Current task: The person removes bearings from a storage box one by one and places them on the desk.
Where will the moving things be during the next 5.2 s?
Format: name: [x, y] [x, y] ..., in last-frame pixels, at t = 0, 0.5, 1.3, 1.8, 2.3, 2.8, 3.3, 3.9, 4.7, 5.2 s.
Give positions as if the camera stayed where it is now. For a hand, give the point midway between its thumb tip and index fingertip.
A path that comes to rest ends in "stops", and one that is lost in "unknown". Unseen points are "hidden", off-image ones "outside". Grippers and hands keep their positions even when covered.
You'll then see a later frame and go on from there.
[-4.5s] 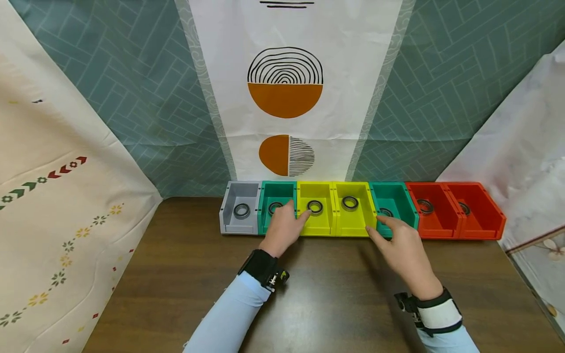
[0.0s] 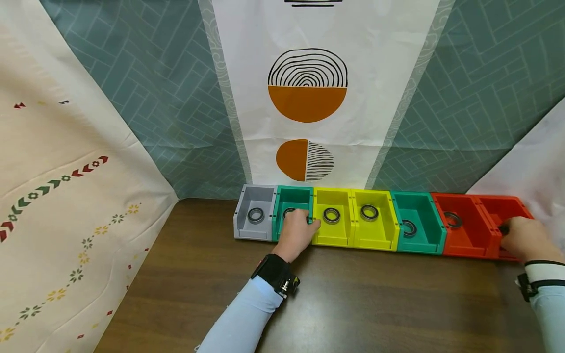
black metal ring bearing: [506, 229] [518, 220] [485, 212] [457, 232] [439, 247] [432, 260] [429, 268] stops
right hand: [504, 240] [513, 226] [478, 215] [448, 231] [431, 247] [423, 260] [421, 268] [418, 272] [437, 232] [454, 208]

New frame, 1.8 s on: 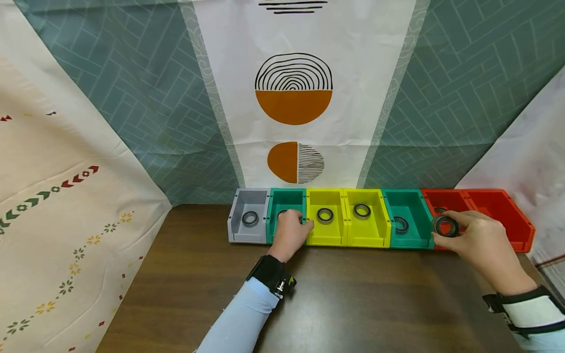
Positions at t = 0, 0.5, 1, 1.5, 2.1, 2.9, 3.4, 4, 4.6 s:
black metal ring bearing: [446, 227] [430, 242] [424, 256] [422, 263] stops
right hand: [437, 226] [422, 243] [415, 256] [413, 264] [411, 268] [426, 228] [442, 203] [436, 209] [434, 213]

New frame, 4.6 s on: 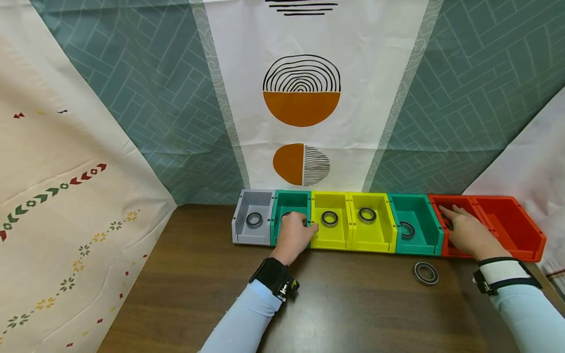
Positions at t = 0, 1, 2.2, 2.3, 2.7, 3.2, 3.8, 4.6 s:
black metal ring bearing: [449, 223] [449, 224] [454, 231] [454, 231] [454, 229] [462, 224] [457, 214] [428, 228]
right hand: [442, 218] [444, 225] [448, 238] [449, 240] [449, 238] [453, 232] [448, 214] [415, 226]

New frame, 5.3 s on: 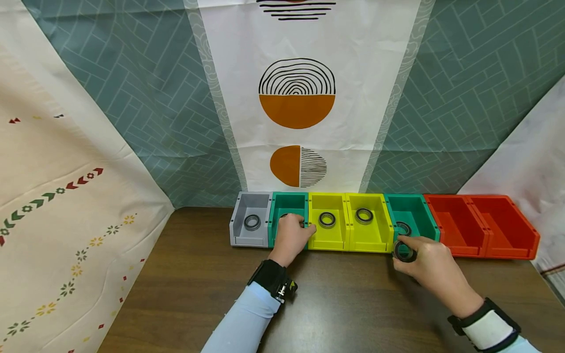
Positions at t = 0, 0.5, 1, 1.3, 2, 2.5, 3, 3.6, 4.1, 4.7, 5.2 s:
black metal ring bearing: [405, 251] [400, 263] [397, 266] stops
right hand: [394, 249] [390, 265] [389, 269] [386, 270] [387, 271] [392, 246] [401, 223] [399, 222] [397, 223] [395, 223] [397, 231]

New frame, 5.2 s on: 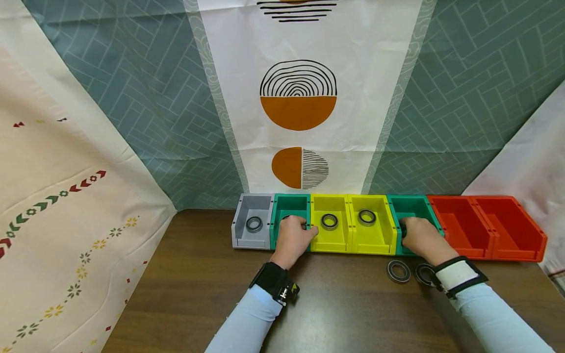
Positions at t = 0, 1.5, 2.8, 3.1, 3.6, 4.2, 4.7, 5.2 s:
black metal ring bearing: [405, 230] [410, 229] [410, 222] [405, 223] [394, 232] [384, 249] [376, 260] [374, 267]
right hand: [400, 232] [405, 233] [402, 220] [396, 222] [387, 232] [375, 249] [367, 261] [366, 269]

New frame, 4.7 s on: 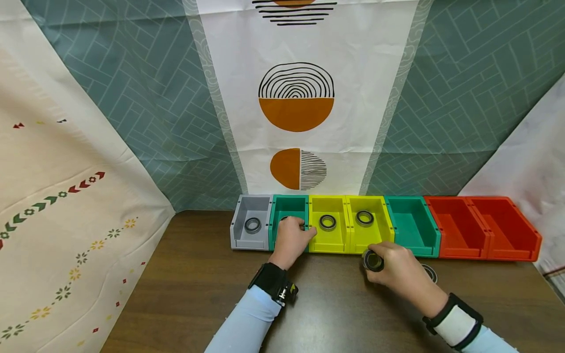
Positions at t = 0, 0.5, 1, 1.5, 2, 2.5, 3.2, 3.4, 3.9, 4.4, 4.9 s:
black metal ring bearing: [373, 260] [371, 267] [370, 269] stops
right hand: [365, 261] [364, 269] [364, 271] [362, 273] [363, 275] [362, 275] [357, 230] [355, 224] [353, 215] stops

